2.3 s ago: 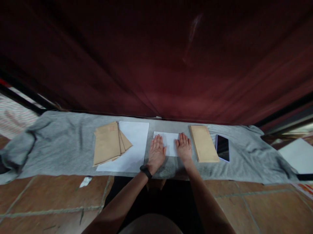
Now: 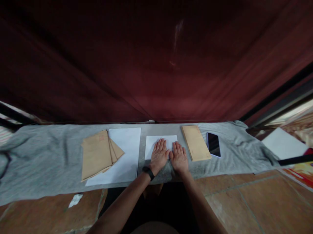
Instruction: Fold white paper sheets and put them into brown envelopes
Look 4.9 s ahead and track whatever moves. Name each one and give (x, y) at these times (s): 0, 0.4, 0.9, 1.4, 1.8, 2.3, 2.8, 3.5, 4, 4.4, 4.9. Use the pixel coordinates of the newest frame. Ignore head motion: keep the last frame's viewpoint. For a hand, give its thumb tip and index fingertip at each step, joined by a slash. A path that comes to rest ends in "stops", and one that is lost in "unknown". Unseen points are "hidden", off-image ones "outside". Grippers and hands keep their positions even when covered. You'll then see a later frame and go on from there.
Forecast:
left hand: (167, 151)/(165, 141) (161, 147)/(157, 138) (158, 148)/(153, 139) (157, 148)/(153, 139) (157, 148)/(153, 139) (157, 148)/(153, 139) (157, 148)/(153, 140) (167, 150)/(165, 141) (160, 148)/(156, 139) (157, 152)/(151, 142) (156, 152)/(151, 143)
right hand: (171, 152)/(174, 144) (171, 152)/(174, 143) (168, 149)/(170, 142) (164, 145)/(166, 138) (169, 144)/(173, 137) (168, 148)/(171, 140) (166, 154)/(169, 145) (172, 153)/(175, 145) (172, 153)/(175, 145) (173, 152)/(176, 145) (162, 145)/(162, 139)

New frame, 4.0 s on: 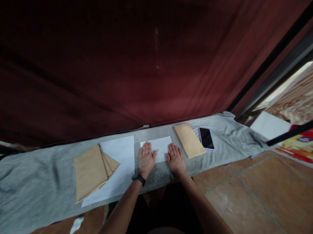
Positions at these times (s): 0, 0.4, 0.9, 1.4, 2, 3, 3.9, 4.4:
left hand: (156, 152)/(150, 144) (152, 157)/(145, 148) (152, 157)/(145, 149) (152, 157)/(145, 149) (152, 157)/(145, 149) (154, 158)/(149, 149) (166, 148)/(161, 141) (166, 145)/(162, 137)
right hand: (168, 155)/(169, 146) (169, 154)/(171, 146) (157, 149)/(157, 142) (165, 146)/(168, 138) (169, 150)/(172, 142) (169, 163)/(172, 152) stops

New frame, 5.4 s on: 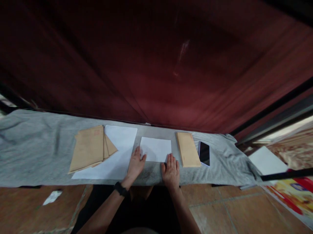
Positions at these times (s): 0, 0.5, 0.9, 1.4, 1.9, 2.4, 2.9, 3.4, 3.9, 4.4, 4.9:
left hand: (144, 155)/(141, 147) (151, 162)/(152, 152) (150, 168)/(152, 157) (149, 168)/(143, 157) (154, 165)/(156, 154) (152, 161)/(149, 151) (151, 160)/(150, 149) (153, 154)/(151, 145) (151, 154)/(150, 145) (151, 151)/(150, 142) (152, 151)/(153, 142)
right hand: (164, 165)/(169, 155) (162, 165)/(165, 155) (154, 168)/(155, 158) (164, 167)/(168, 158) (158, 163)/(158, 155) (160, 160)/(163, 152) (162, 158)/(165, 151) (160, 154)/(163, 147) (162, 151)/(165, 146) (160, 150)/(163, 144) (159, 148)/(161, 142)

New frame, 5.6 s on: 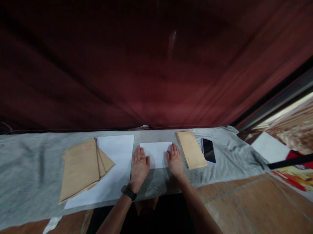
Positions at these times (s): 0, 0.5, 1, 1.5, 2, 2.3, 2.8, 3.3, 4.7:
folded white paper sheet: (156, 155) (158, 155) (157, 148) (159, 157) stops
left hand: (147, 157)/(142, 149) (144, 158)/(142, 149) (145, 154)/(146, 152) (150, 161)/(149, 152) (145, 158)/(143, 146) (144, 159)/(142, 146) (158, 179)/(158, 166) (157, 181)/(152, 168) (153, 173)/(146, 161)
right hand: (168, 154)/(171, 146) (159, 172)/(162, 158) (173, 155)/(169, 147) (173, 162)/(167, 159) (180, 170)/(180, 164) (166, 175)/(163, 165) (161, 177)/(159, 166) (162, 177)/(166, 164) (168, 170)/(174, 160)

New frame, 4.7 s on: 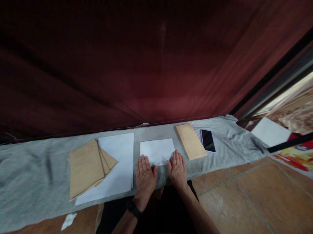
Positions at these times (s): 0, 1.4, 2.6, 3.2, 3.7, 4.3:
left hand: (154, 167)/(146, 156) (155, 160)/(153, 149) (153, 155)/(151, 146) (156, 152)/(157, 144) (155, 151)/(157, 143) (157, 150)/(158, 142)
right hand: (168, 163)/(174, 153) (163, 158)/(166, 149) (161, 151)/(163, 143) (158, 148)/(158, 141) (159, 157)/(158, 149) (161, 172)/(157, 164)

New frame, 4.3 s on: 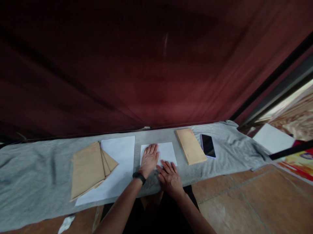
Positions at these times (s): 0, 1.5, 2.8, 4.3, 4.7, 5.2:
folded white paper sheet: (158, 156) (161, 160) (162, 163) (161, 162) (161, 154) (161, 154)
left hand: (157, 153)/(158, 145) (159, 179)/(161, 169) (145, 176)/(157, 167) (148, 171)/(154, 170) (150, 159)/(150, 164) (150, 158)/(149, 162)
right hand: (160, 175)/(157, 167) (172, 171)/(173, 173) (175, 173)/(169, 165) (175, 168)/(169, 166) (172, 157)/(171, 159) (172, 157)/(173, 153)

